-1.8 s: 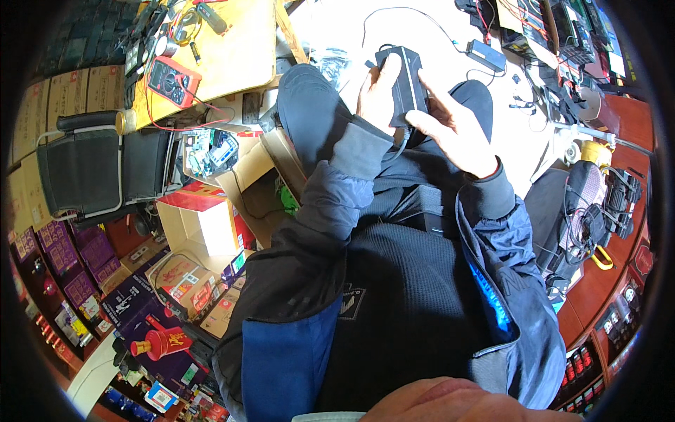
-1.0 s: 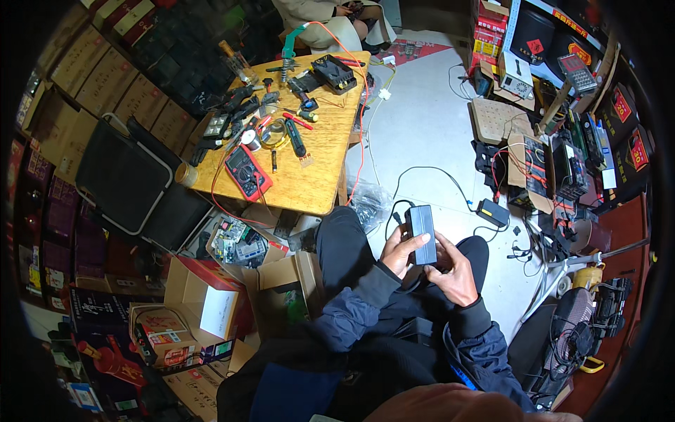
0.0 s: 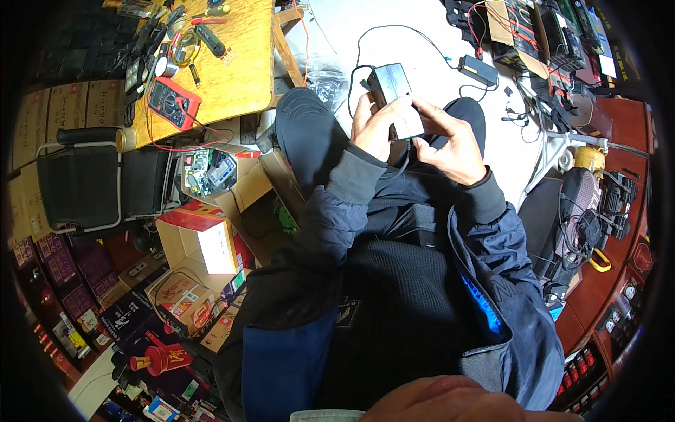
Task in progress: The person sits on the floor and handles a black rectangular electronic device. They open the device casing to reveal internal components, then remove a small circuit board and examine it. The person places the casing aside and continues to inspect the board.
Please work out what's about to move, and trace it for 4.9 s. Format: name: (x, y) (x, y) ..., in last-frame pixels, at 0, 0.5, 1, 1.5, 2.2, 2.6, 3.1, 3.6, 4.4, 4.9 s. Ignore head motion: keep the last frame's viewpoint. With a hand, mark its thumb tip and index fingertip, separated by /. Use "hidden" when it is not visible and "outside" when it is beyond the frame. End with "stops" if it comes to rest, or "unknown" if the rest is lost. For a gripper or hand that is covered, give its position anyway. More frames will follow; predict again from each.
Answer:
black charger casing base: (390, 99) (390, 99) (393, 100) (397, 105) (410, 120) (409, 120) (409, 125) (413, 123) (415, 113) (410, 125)
black charger casing lid: (405, 98) (407, 98) (410, 100) (412, 105) (428, 122) (429, 121) (428, 127) (433, 125) (435, 114) (427, 121)
left hand: (399, 103)/(395, 91) (405, 103)/(391, 88) (407, 106)/(391, 89) (401, 115)/(397, 92) (422, 144)/(412, 103) (421, 145)/(408, 105) (419, 143)/(408, 102) (424, 145)/(414, 117) (426, 127)/(416, 90) (414, 112)/(416, 95)
right hand: (419, 143)/(414, 99) (415, 139)/(419, 97) (402, 139)/(406, 105) (417, 140)/(416, 105) (429, 132)/(428, 83) (424, 138)/(426, 89) (428, 142)/(430, 93) (430, 135)/(432, 93) (431, 122)/(442, 85) (417, 125)/(426, 80)

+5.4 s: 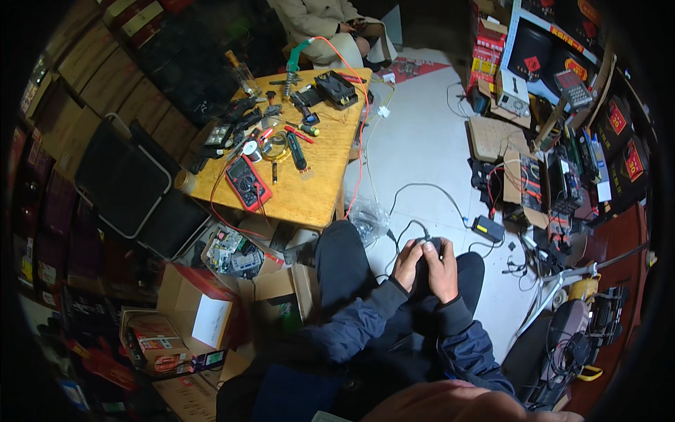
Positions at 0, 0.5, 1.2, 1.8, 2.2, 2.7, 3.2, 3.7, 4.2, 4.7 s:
black charger casing base: (420, 264) (412, 269) (416, 255) stops
left hand: (418, 245)/(425, 243) (404, 246)/(418, 248) (408, 232)/(426, 235) (419, 252)/(418, 240) (415, 262)/(416, 243) (414, 261)/(413, 241) (412, 255)/(421, 244) (419, 248)/(424, 256) stops
right hand: (427, 247)/(435, 241) (414, 246)/(424, 255) (419, 235)/(430, 240) (430, 261)/(434, 251) (428, 266)/(430, 253) (425, 267)/(428, 252) (424, 276)/(429, 252) (429, 276)/(432, 254) (427, 276)/(432, 253) (430, 271)/(432, 253)

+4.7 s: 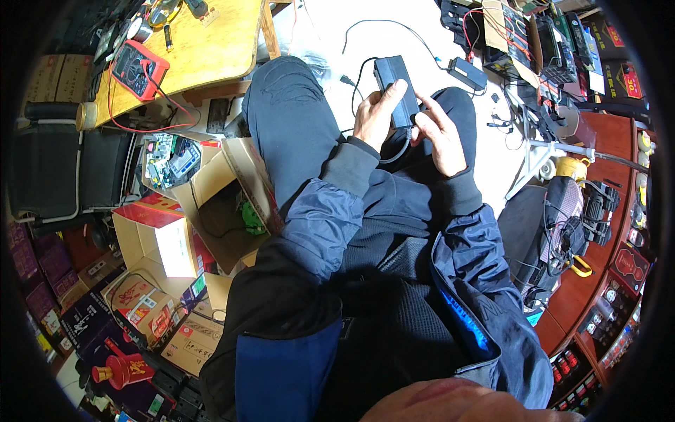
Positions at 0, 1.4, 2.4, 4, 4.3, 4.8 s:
black charger casing base: (392, 92) (394, 93) (407, 125) (407, 122) (406, 121) (402, 120)
black charger casing lid: (405, 90) (407, 92) (423, 124) (425, 122) stops
left hand: (397, 84)/(400, 99) (406, 92)/(403, 95) (410, 100)/(410, 96) (418, 112)/(405, 98) (418, 109)/(407, 95) (401, 92)/(407, 94)
right hand: (419, 117)/(416, 92) (421, 118)/(418, 91) (421, 117)/(424, 88) (424, 122)/(428, 92) (422, 132)/(426, 92) (420, 138)/(434, 86)

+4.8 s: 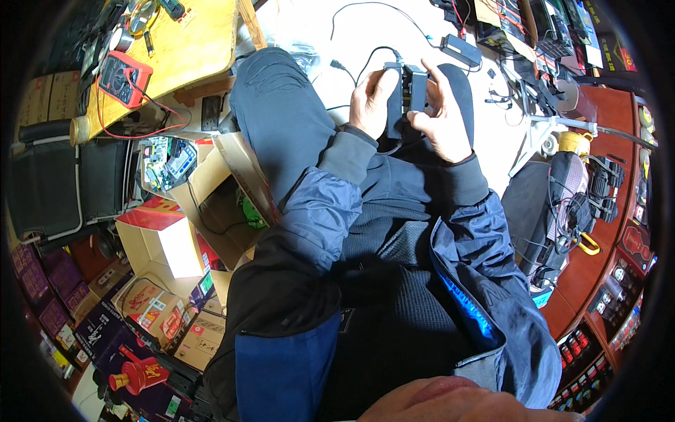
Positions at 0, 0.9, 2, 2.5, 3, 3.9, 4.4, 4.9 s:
black charger casing base: (393, 100) (382, 89) (385, 83) (378, 80) (368, 73) (363, 71) (382, 72) (380, 72)
black charger casing lid: (418, 95) (441, 95) (437, 91) (451, 72) (450, 42) (194, 24) stops
charger circuit board with cables: (406, 91) (383, 88) (386, 82) (379, 79) (369, 72) (364, 67) (383, 70) (381, 71)
left hand: (389, 72)/(396, 73) (352, 61)/(390, 62) (384, 90)/(390, 74) (375, 101)/(384, 81) (375, 87)/(376, 74) (364, 73)/(365, 58) (381, 78)/(383, 62) (377, 83)/(385, 75)
right hand: (413, 117)/(424, 63) (464, 92)/(433, 69) (458, 92)/(437, 80) (470, 88)/(457, 81) (467, 69)/(464, 62) (347, 38)/(338, 25) (410, 91)/(400, 81) (406, 99)/(402, 79)

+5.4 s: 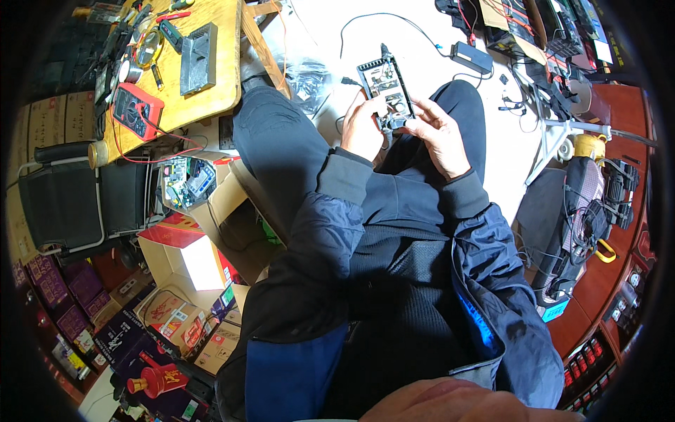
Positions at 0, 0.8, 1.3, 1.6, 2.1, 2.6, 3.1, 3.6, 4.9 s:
left hand: (382, 107)/(392, 98) (378, 94)/(385, 84) (380, 94)/(386, 85) (377, 92)/(385, 86) (374, 92)/(384, 85) (374, 93)/(385, 84) (379, 94)/(390, 84) (373, 91)/(381, 81) (382, 99)/(389, 88)

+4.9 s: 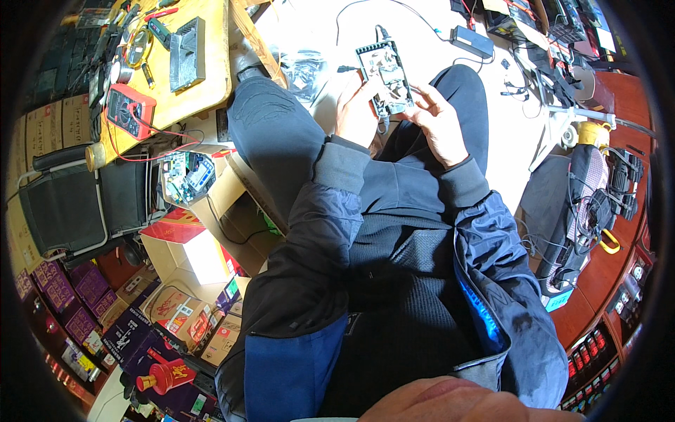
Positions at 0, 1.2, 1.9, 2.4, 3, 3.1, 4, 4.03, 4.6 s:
black charger casing base: (385, 78) (388, 79) (390, 78) (383, 85) (385, 88) (386, 89) (385, 90) (384, 90) (363, 79)
charger circuit board with cables: (387, 78) (389, 79) (392, 78) (385, 85) (389, 91) (391, 92) (395, 99) (396, 99) (403, 102)
left hand: (379, 85)/(386, 73) (384, 88)/(387, 74) (370, 75)/(381, 68) (356, 70)/(378, 59) (367, 75)/(385, 78) (373, 80)/(384, 81) (367, 72)/(382, 75) (365, 72)/(381, 74) (365, 78)/(359, 55)
right hand: (411, 112)/(408, 81) (416, 110)/(407, 84) (427, 104)/(409, 86) (421, 110)/(406, 87) (424, 99)/(416, 81) (427, 95)/(418, 80) (435, 64)/(422, 60) (437, 65)/(424, 60) (459, 100)/(446, 92)

